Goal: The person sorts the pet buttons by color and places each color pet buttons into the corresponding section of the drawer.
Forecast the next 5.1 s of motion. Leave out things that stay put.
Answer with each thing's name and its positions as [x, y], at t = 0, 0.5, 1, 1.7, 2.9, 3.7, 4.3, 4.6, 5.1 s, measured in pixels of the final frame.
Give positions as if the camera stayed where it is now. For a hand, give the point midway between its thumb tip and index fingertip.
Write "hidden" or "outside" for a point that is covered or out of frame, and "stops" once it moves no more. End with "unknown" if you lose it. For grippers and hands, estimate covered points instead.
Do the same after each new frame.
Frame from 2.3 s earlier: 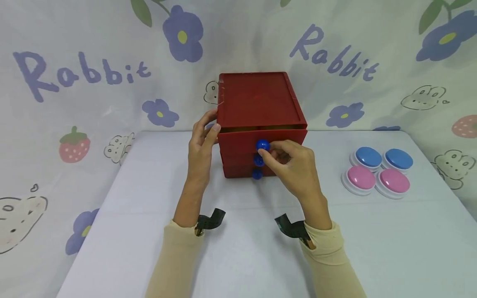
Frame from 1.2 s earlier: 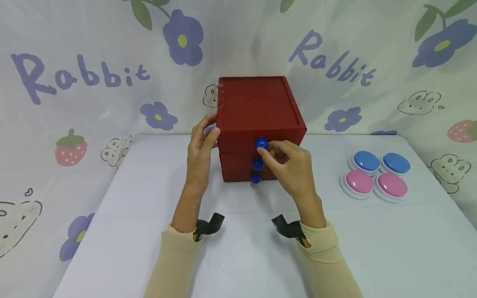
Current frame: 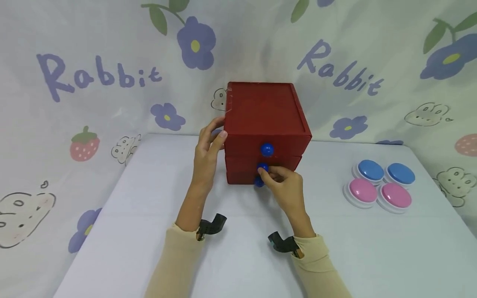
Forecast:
red drawer with blue knob: [263, 166] [264, 168] [264, 172] [266, 179] [267, 187] [267, 190] stops
right hand: [254, 174] [255, 180] [255, 190] [258, 203] [261, 221] [260, 227] [261, 233] [295, 227] [359, 191]

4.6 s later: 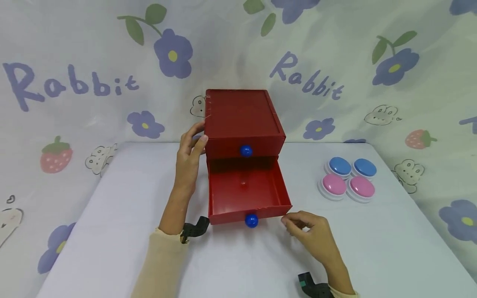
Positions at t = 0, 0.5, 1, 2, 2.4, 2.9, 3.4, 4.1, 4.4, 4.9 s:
pink pet button: [333, 186] [333, 186] [335, 185] [333, 187] [334, 187] [328, 180] [308, 174] [259, 180] [242, 186] [237, 187]
right hand: [275, 222] [330, 186] [333, 189] [331, 191] [332, 191] [326, 185] [306, 179] [256, 185] [239, 190] [232, 192]

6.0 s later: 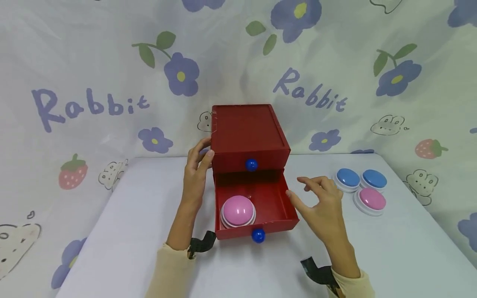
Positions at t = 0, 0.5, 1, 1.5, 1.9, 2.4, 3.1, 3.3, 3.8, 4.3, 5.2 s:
pink pet button: [371, 200] [371, 200] [371, 200] [374, 195] [374, 196] [376, 192] [365, 179] [356, 178] [330, 181] [293, 188] [274, 197]
right hand: [287, 189] [332, 186] [358, 186] [368, 194] [369, 200] [371, 194] [359, 183] [349, 183] [321, 187] [283, 194] [271, 193]

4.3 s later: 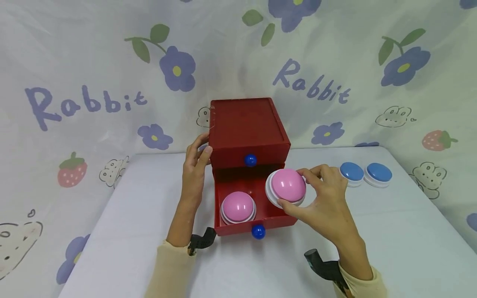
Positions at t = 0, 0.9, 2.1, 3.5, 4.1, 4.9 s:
red drawer with blue knob: [254, 200] [254, 200] [255, 199] [252, 191] [252, 186] [250, 180]
pink pet button: [286, 188] [269, 196] stops
right hand: [282, 191] [270, 190] [251, 245] [245, 221] [247, 212] [244, 195]

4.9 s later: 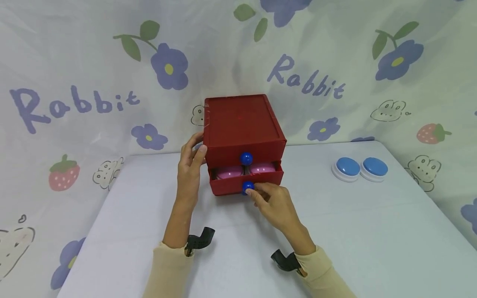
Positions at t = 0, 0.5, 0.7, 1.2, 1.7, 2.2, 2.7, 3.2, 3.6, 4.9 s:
red drawer with blue knob: hidden [244, 189] [244, 189] [244, 189] [244, 188] [244, 191] [245, 199] [247, 204] [248, 208] [249, 217]
right hand: [241, 193] [240, 186] [240, 184] [240, 185] [237, 196] [237, 201] [237, 219] [242, 230] [244, 240] [247, 256]

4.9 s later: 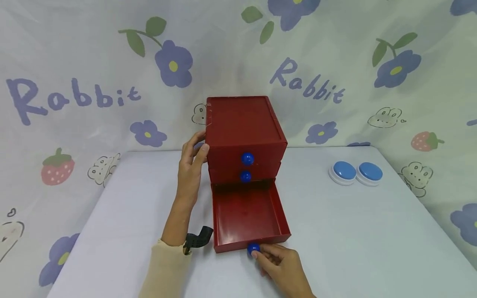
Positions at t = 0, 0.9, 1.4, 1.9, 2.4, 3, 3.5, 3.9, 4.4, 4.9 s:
blue pet button: [343, 172] [343, 172] [345, 172] [344, 172] [343, 171] [324, 185] [311, 195] [305, 199] [286, 206] [262, 212]
right hand: [245, 255] [330, 201] [343, 176] [342, 173] [341, 173] [320, 187] [307, 199] [302, 204] [281, 211] [257, 218]

